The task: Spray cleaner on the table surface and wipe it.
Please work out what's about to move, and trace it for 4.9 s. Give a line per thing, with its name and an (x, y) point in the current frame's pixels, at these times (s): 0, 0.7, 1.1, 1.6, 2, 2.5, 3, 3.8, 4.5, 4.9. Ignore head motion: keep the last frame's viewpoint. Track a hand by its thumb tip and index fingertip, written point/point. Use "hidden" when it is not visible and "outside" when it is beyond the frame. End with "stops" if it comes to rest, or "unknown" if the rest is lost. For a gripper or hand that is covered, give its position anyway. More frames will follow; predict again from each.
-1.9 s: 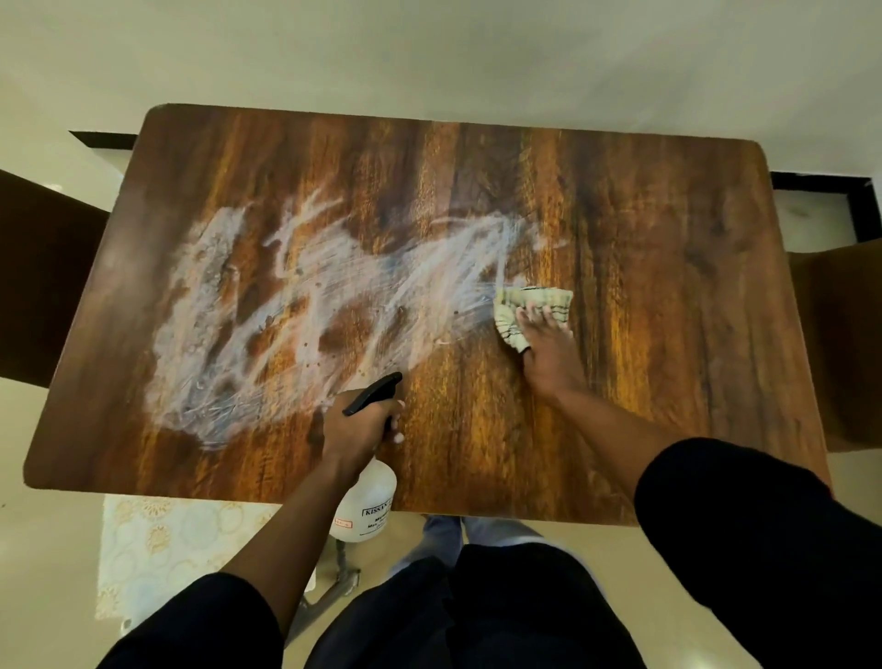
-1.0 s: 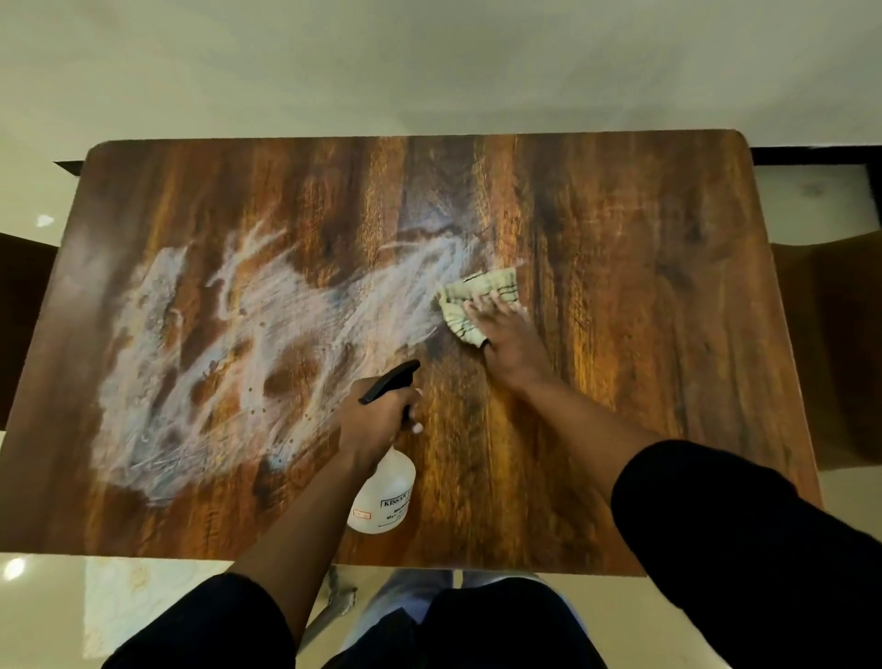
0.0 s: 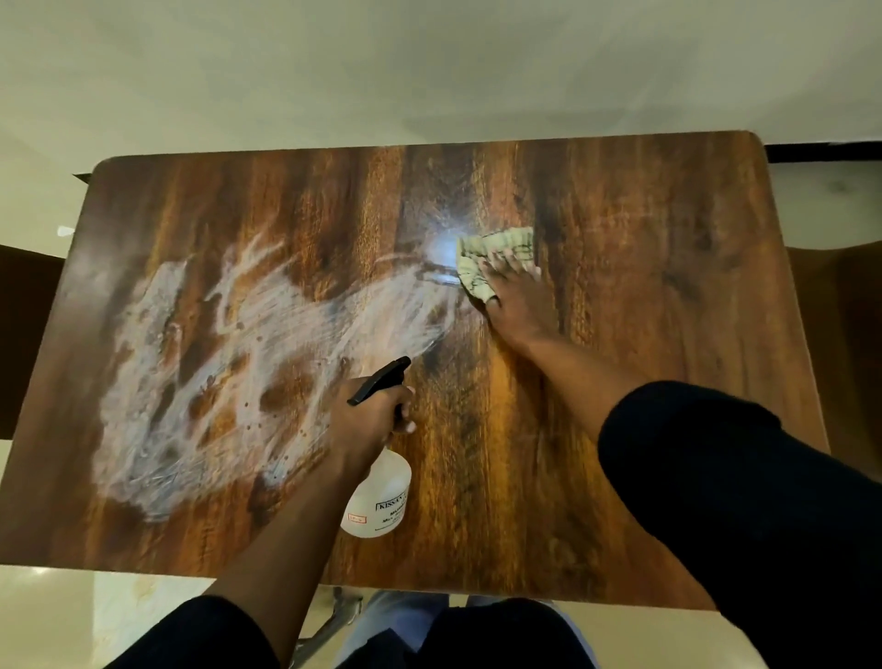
white spray bottle with black trigger: (379, 472) (336, 435) (293, 431) (284, 438) (256, 446) (262, 455) (224, 476) (239, 488) (216, 563) (243, 557)
cream checked cloth: (495, 258) (466, 249) (378, 255) (490, 304) (333, 270) (487, 330) (331, 310) (467, 358) (329, 365) (428, 360)
left hand: (403, 400)/(409, 401) (361, 364)/(372, 357) (327, 366)/(332, 364) (319, 372)/(326, 375) (287, 378)/(293, 382) (306, 387)/(311, 384) (265, 406)/(272, 410) (271, 419)/(280, 415) (240, 475)/(249, 485) (260, 476)/(270, 478)
right hand: (490, 296)/(485, 258) (440, 281)/(453, 242) (378, 291)/(374, 253) (455, 323)/(486, 292) (325, 303)/(328, 268) (465, 359)/(486, 323) (315, 344)/(326, 309) (444, 384)/(461, 349) (335, 403)/(325, 367) (410, 396)/(423, 353)

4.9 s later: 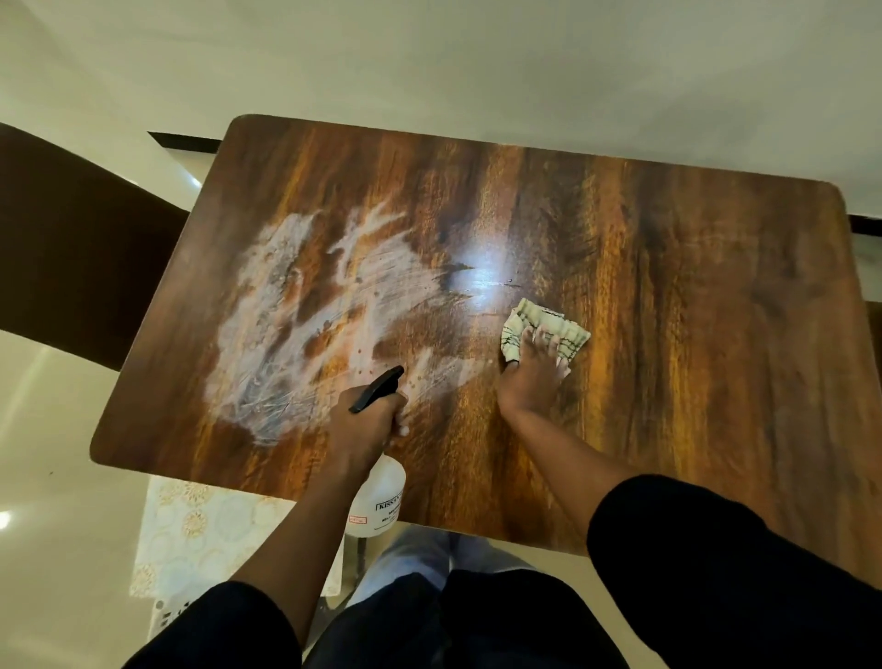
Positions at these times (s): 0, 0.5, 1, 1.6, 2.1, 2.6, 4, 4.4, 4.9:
white spray bottle with black trigger: (378, 476) (327, 493) (310, 489) (277, 496) (306, 514) (342, 533) (222, 537) (214, 525) (205, 509)
cream checked cloth: (542, 332) (394, 375) (513, 361) (355, 415) (518, 395) (428, 421) (238, 425) (255, 356) (274, 345)
left hand: (398, 406)/(406, 410) (350, 423)/(356, 437) (340, 424)/(342, 442) (307, 425)/(309, 439) (338, 441)/(338, 460) (359, 454)/(363, 466) (205, 455)/(216, 463) (204, 448)/(213, 463) (195, 434)/(203, 440)
right hand: (520, 363)/(536, 326) (389, 418)/(379, 378) (508, 397)/(508, 355) (366, 455)/(336, 421) (517, 439)/(515, 389) (428, 467)/(414, 419) (236, 484)/(229, 445) (286, 387)/(246, 357) (289, 383)/(262, 344)

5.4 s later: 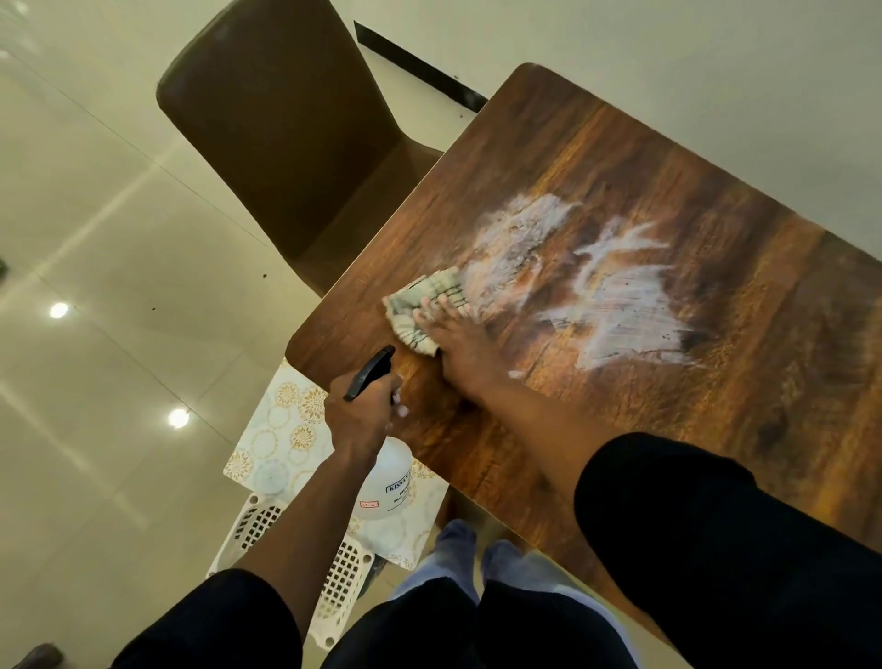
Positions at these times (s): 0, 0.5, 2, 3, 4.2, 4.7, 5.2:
white spray bottle with black trigger: (383, 458) (395, 444) (486, 471) (597, 414) (517, 398) (531, 418) (558, 428)
cream checked cloth: (425, 305) (489, 263) (583, 368) (658, 330) (566, 326) (647, 295) (573, 354)
left hand: (395, 379)/(397, 391) (410, 369)/(410, 377) (523, 400)/(516, 401) (630, 354)/(649, 348) (546, 331)/(544, 339) (556, 344)/(559, 357) (586, 358)/(580, 366)
right hand: (452, 345)/(415, 307) (493, 305)/(474, 261) (611, 420)/(580, 373) (640, 375)/(643, 335) (558, 364)/(548, 324) (645, 342)/(642, 294) (561, 401)/(548, 361)

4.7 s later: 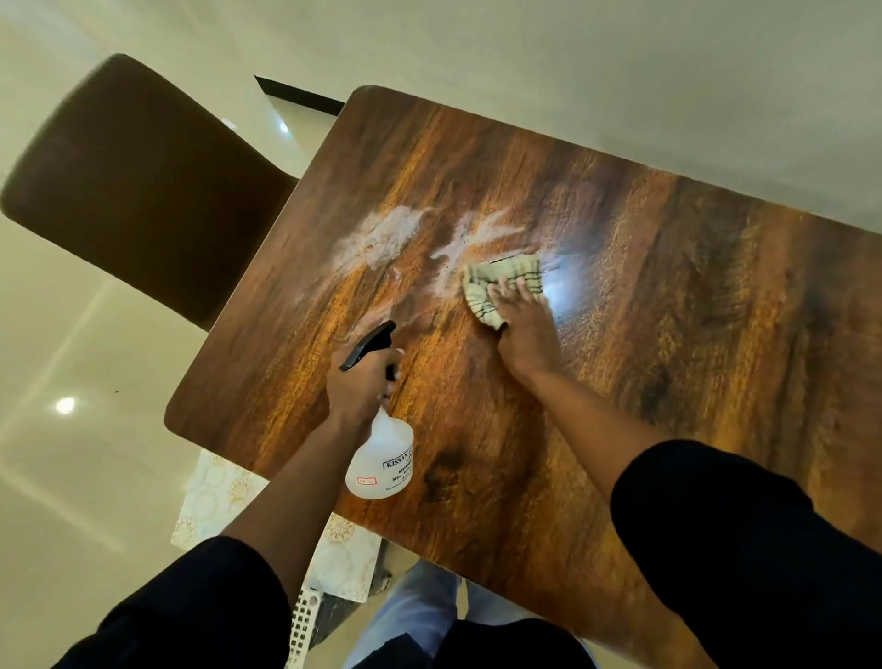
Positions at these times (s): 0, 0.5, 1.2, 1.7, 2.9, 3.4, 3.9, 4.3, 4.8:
white spray bottle with black trigger: (380, 436) (401, 441) (431, 391) (397, 387) (381, 346) (381, 340) (363, 348) (346, 340) (308, 370)
cream checked cloth: (500, 284) (437, 359) (559, 237) (433, 288) (452, 228) (498, 193) (426, 219) (478, 188) (308, 251)
left hand: (397, 356)/(399, 369) (419, 366)/(417, 374) (461, 321)/(469, 302) (423, 319)/(419, 329) (403, 282)/(410, 288) (402, 278)/(406, 286) (383, 283)/(386, 282) (361, 271)/(365, 274) (309, 290)/(313, 302)
right hand: (511, 330)/(496, 284) (434, 408)/(413, 372) (568, 278)/(553, 237) (453, 330)/(422, 294) (472, 267)/(445, 231) (483, 225)/(485, 193) (435, 256)/(419, 223) (472, 220)/(467, 187) (320, 293)/(299, 274)

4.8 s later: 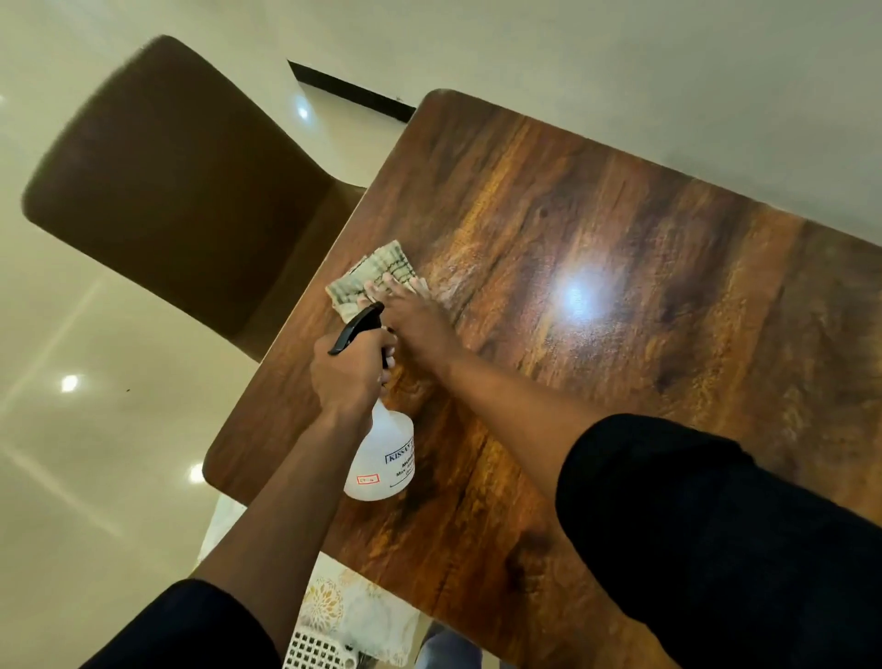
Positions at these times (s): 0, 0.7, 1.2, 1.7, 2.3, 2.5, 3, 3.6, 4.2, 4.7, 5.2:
white spray bottle with black trigger: (380, 432) (364, 455) (344, 509) (360, 521) (325, 534) (326, 524) (322, 491) (324, 464) (353, 410) (330, 403) (361, 435)
cream checked cloth: (375, 281) (530, 244) (437, 298) (533, 320) (368, 410) (374, 387) (494, 260) (337, 316) (518, 177) (332, 269) (528, 237)
left hand: (386, 337)/(387, 348) (377, 360)/(382, 372) (375, 416)/(378, 431) (378, 427)/(381, 422) (340, 444)/(340, 446) (346, 432)/(350, 437) (333, 392)/(340, 405) (334, 369)/(341, 381) (371, 322)/(374, 336) (339, 313)/(343, 325) (380, 340)/(384, 356)
right hand: (386, 331)/(362, 307) (526, 285)/(515, 243) (465, 343)/(427, 307) (543, 366)/(526, 320) (386, 463)/(348, 435) (416, 432)/(362, 400) (496, 303)/(484, 260) (377, 355)/(338, 330) (519, 217)/(510, 179) (349, 318)/(330, 292) (540, 282)/(524, 235)

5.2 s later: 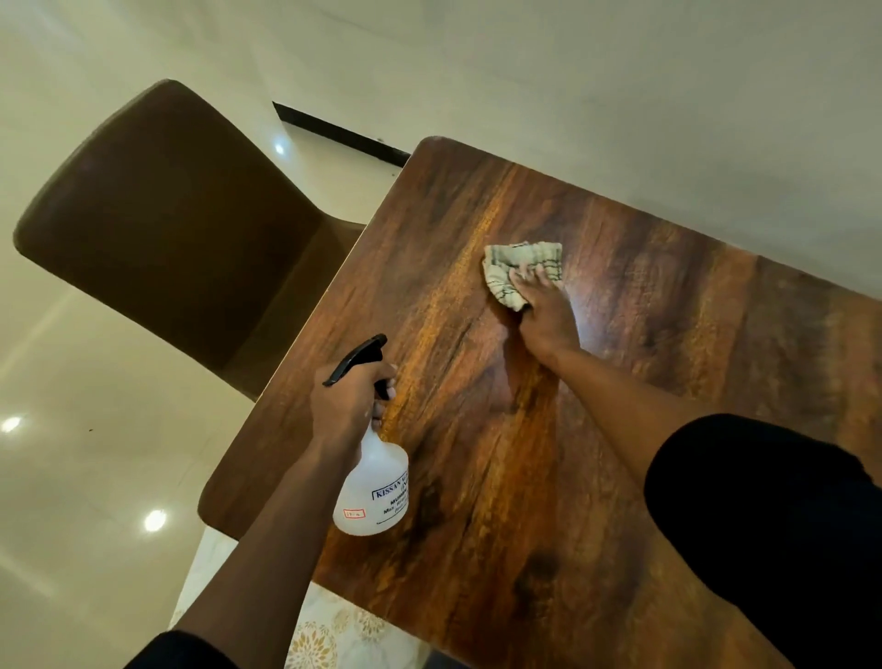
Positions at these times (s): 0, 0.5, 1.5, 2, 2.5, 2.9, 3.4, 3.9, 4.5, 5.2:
white spray bottle with black trigger: (371, 463) (366, 559) outside outside outside outside outside outside outside outside
cream checked cloth: (521, 270) (419, 427) (507, 543) (672, 623) (627, 623) (452, 609) (365, 583) (536, 657) outside outside
left hand: (388, 369)/(392, 384) (386, 455)/(389, 464) (488, 569)/(486, 583) (539, 642)/(538, 646) outside outside outside outside outside outside
right hand: (533, 311)/(516, 269) (432, 481)/(395, 441) (510, 607)/(479, 562) outside/(667, 629) outside/(609, 632) (482, 663)/(432, 636) (398, 637)/(352, 606) outside outside outside

